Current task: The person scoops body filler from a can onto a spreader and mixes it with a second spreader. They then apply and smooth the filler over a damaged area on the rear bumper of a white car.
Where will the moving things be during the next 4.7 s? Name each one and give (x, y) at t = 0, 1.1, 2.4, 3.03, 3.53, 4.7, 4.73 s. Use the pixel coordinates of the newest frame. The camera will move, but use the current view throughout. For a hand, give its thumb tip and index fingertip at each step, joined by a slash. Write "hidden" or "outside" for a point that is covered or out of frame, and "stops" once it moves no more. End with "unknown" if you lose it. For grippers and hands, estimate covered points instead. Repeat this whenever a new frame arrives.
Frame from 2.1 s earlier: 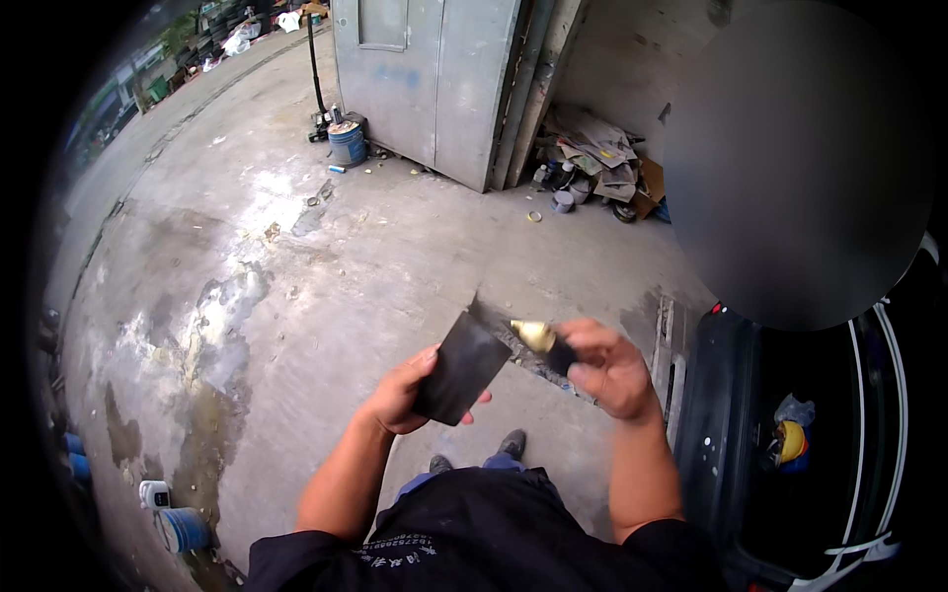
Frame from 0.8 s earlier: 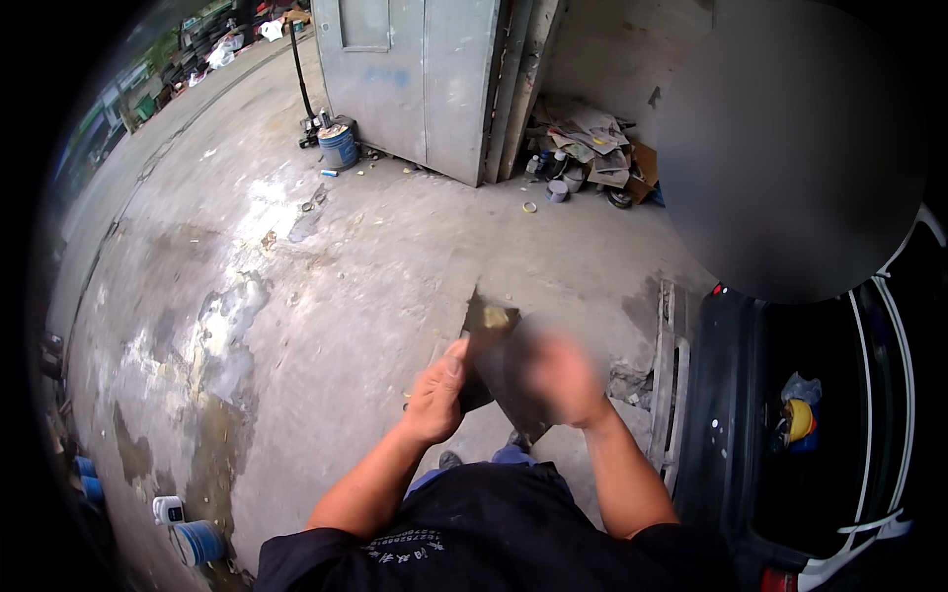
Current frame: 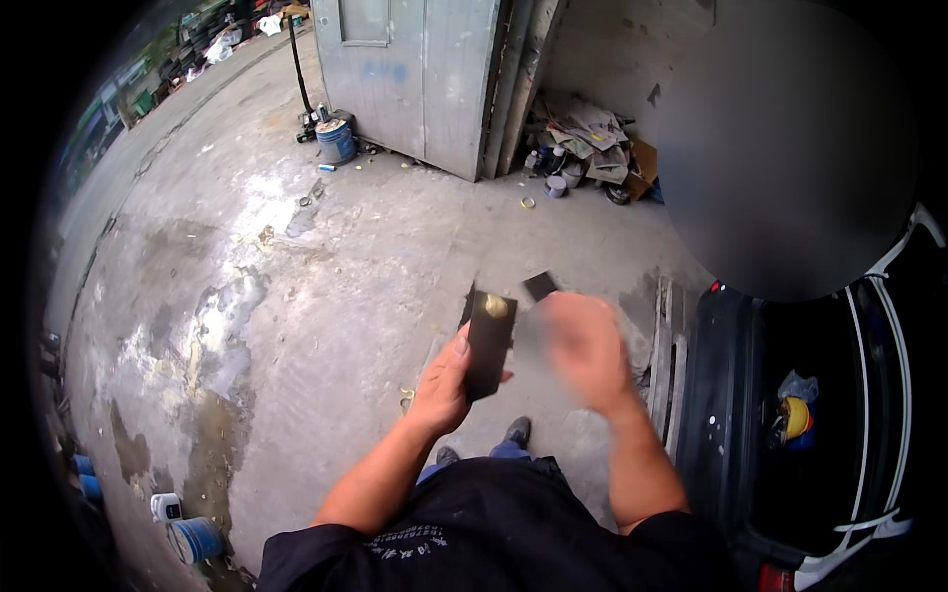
large steel filler spreader: (489, 345) (481, 336) (483, 334) (480, 336) (482, 374) (517, 355) (518, 355)
small steel filler spreader: (551, 308) (541, 387) (537, 330) (568, 363) (565, 358) (545, 377) (548, 375)
left hand: (462, 340)/(493, 320) (436, 326)/(491, 309) (459, 323)/(494, 310) (442, 328)/(493, 313) (459, 348)/(504, 347) (504, 377)/(520, 341) (506, 379)/(521, 345)
right hand: (547, 344)/(540, 318) (561, 383)/(554, 347) (553, 364)/(531, 334) (584, 369)/(579, 330) (586, 383)/(575, 357) (560, 369)/(553, 338) (564, 365)/(558, 334)

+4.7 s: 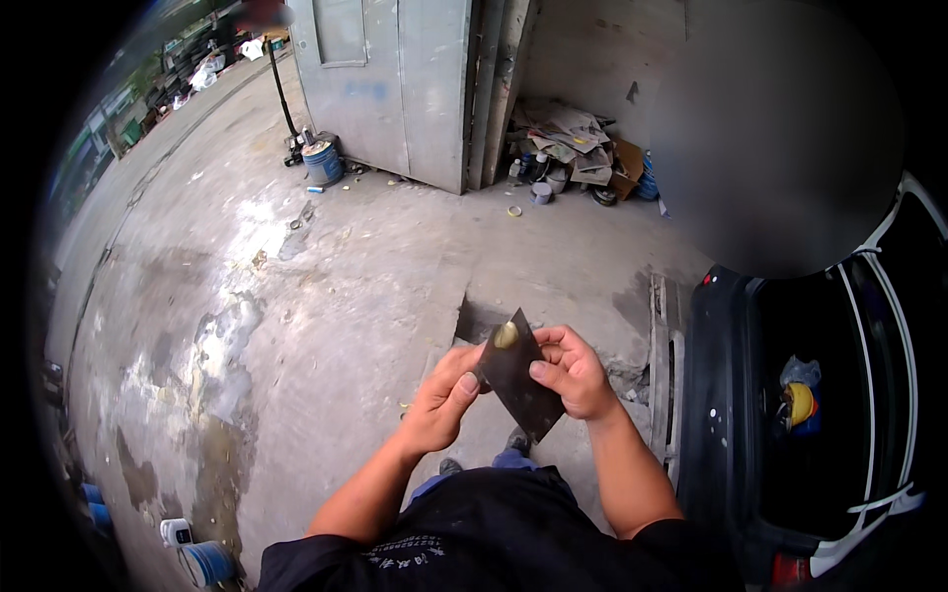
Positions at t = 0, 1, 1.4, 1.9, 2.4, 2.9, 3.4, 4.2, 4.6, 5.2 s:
large steel filler spreader: (490, 360) (463, 338) (467, 387) (477, 345) (467, 389) (457, 330) (461, 387) (464, 389) (460, 334) (462, 386)
small steel filler spreader: (524, 377) (503, 321) (515, 334) (514, 380) (523, 350) (481, 323) (519, 333) (526, 369) (493, 355) (514, 336)
left hand: (479, 384)/(493, 350) (443, 349)/(451, 314) (430, 353)/(483, 351) (460, 355)/(483, 324) (430, 360)/(489, 356) (444, 346)/(452, 316) (418, 357)/(480, 351) (422, 362)/(485, 361) (440, 348)/(461, 317) (422, 348)/(489, 353)
right hand: (539, 367)/(531, 336) (512, 364)/(496, 333) (545, 362)/(508, 343) (525, 372)/(514, 341) (539, 371)/(512, 347) (508, 357)/(484, 325) (548, 356)/(512, 339) (536, 389)/(508, 370) (507, 373)/(490, 340) (549, 359)/(513, 340)

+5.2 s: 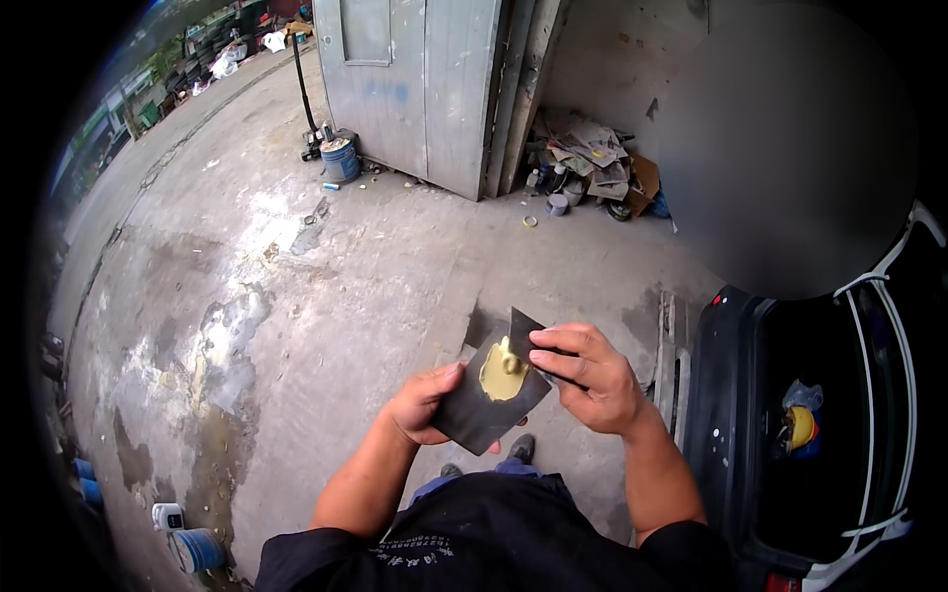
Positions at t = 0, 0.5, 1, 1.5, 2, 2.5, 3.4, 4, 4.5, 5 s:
large steel filler spreader: (487, 397) (512, 357) (490, 397) (493, 374) (504, 357) (478, 391) (474, 387) (559, 311) (625, 285) (613, 208)
small steel filler spreader: (542, 351) (538, 381) (548, 354) (552, 387) (534, 377) (540, 355) (522, 339) (575, 348) (653, 268) (640, 239)
left hand: (452, 358)/(515, 365) (492, 373)/(512, 339) (454, 364)/(511, 363) (476, 363)/(490, 334) (484, 371)/(507, 350) (445, 361)/(501, 359) (441, 346)/(501, 348) (542, 316)/(561, 297) (606, 254)/(629, 268) (602, 195)/(608, 193)
right hand: (573, 375)/(542, 355) (555, 376)/(547, 337) (576, 377)/(553, 356) (562, 387)/(554, 355) (550, 372)/(544, 341) (559, 379)/(530, 356) (552, 371)/(516, 351) (587, 345)/(580, 320) (666, 286)/(655, 265) (649, 238)/(642, 224)

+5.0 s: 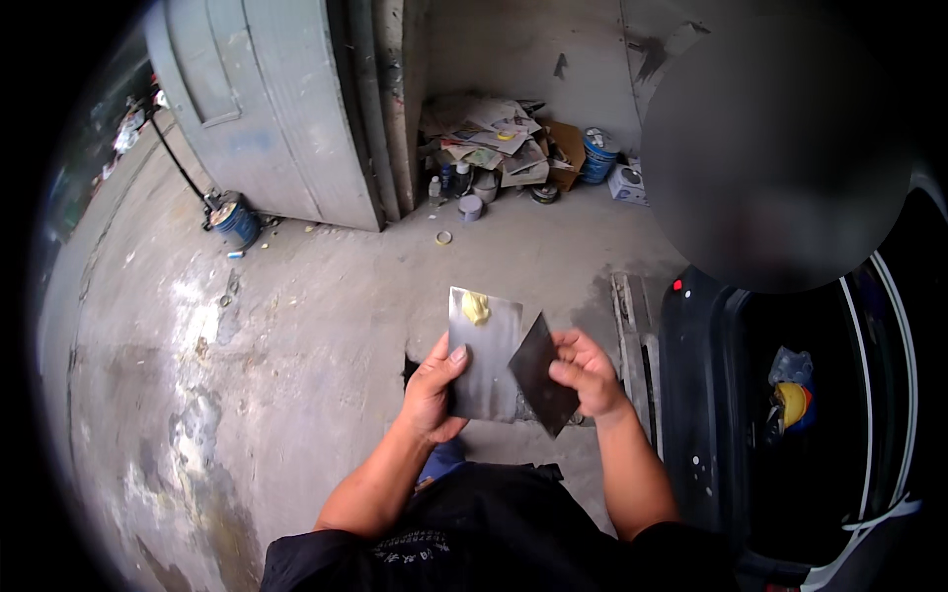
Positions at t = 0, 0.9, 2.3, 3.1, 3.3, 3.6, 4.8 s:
large steel filler spreader: (484, 355) (486, 187) (630, 92) (691, 120) (698, 117) (706, 115) (750, 146)
small steel filler spreader: (544, 374) (527, 161) (655, 118) (711, 132) (719, 140) (714, 134) (764, 151)
left hand: (460, 346)/(475, 317) (469, 161)/(502, 180) (621, 79)/(635, 96) (688, 108)/(697, 125) (696, 111)/(703, 120) (703, 111)/(710, 116) (753, 142)/(754, 154)
right hand: (557, 371)/(545, 342) (543, 181)/(527, 155) (658, 121)/(662, 116) (714, 141)/(711, 129) (720, 144)/(725, 139) (716, 135)/(721, 134) (761, 155)/(762, 145)

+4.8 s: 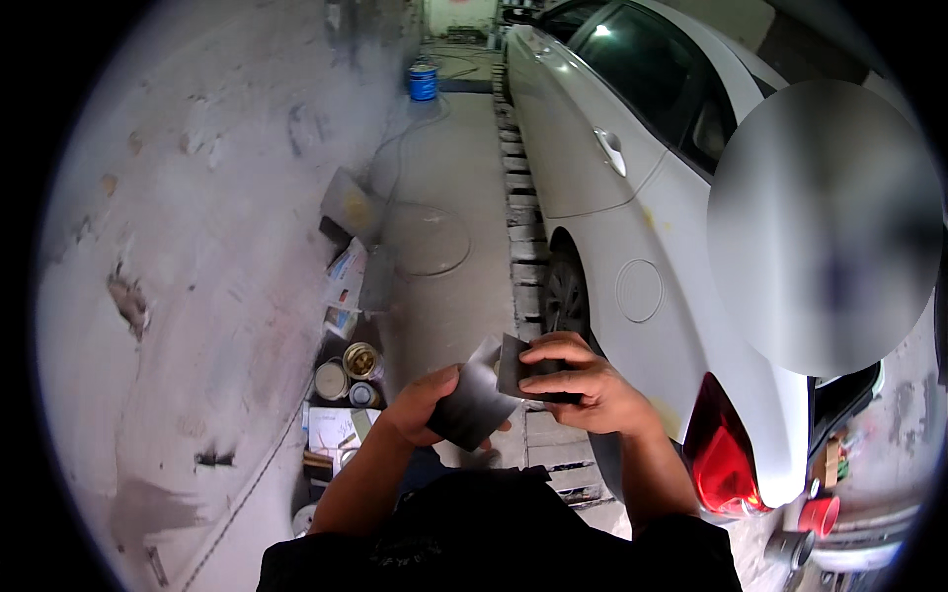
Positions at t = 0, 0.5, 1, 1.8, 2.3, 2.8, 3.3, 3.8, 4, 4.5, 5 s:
large steel filler spreader: (474, 397) (458, 270) (505, 248) (561, 296) (559, 277) (589, 246) (632, 296) (607, 326) (593, 325) (571, 312) (571, 313)
small steel filler spreader: (536, 370) (555, 301) (559, 327) (613, 304) (613, 303) (607, 263) (628, 324) (643, 422) (657, 418) (670, 415) (671, 419)
left hand: (448, 369)/(495, 378) (439, 251)/(478, 259) (492, 241)/(520, 234) (564, 261)/(590, 299) (567, 245)/(579, 293) (585, 208)/(608, 254) (628, 255)/(644, 301) (602, 317)/(617, 335) (587, 315)/(601, 334) (569, 303)/(578, 319) (568, 305)/(578, 320)
right hand: (557, 403)/(526, 388) (561, 326)/(567, 294) (570, 328)/(582, 309) (607, 353)/(605, 308) (604, 339)/(603, 297) (579, 277)/(607, 257) (598, 329)/(628, 322) (629, 409)/(648, 427) (642, 404)/(660, 423) (654, 399)/(672, 419) (655, 402)/(673, 422)

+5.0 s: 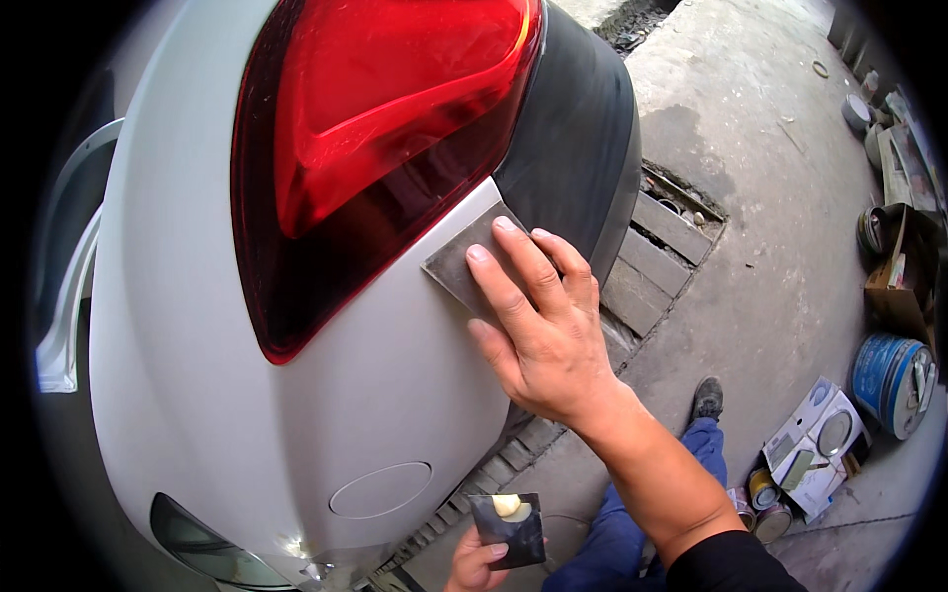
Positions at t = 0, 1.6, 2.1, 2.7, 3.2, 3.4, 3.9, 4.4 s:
large steel filler spreader: (508, 530) (456, 524) (418, 486) (424, 454) (386, 476) (391, 482) (398, 477) (402, 482)
small steel filler spreader: (478, 265) (495, 336) (502, 361) (559, 418) (530, 308) (498, 266) (489, 267) (496, 309)
left hand: (501, 550)/(506, 505) (449, 546)/(432, 498) (422, 508)/(387, 468) (429, 485)/(397, 441) (412, 515)/(360, 478) (411, 517)/(363, 482) (416, 513)/(370, 473) (417, 513)/(370, 474)
right hand: (487, 327)/(477, 260) (493, 378)/(488, 332) (497, 396)/(495, 354) (558, 471)/(548, 431) (541, 365)/(528, 309) (516, 322)/(485, 268) (509, 324)/(474, 276) (504, 353)/(483, 314)

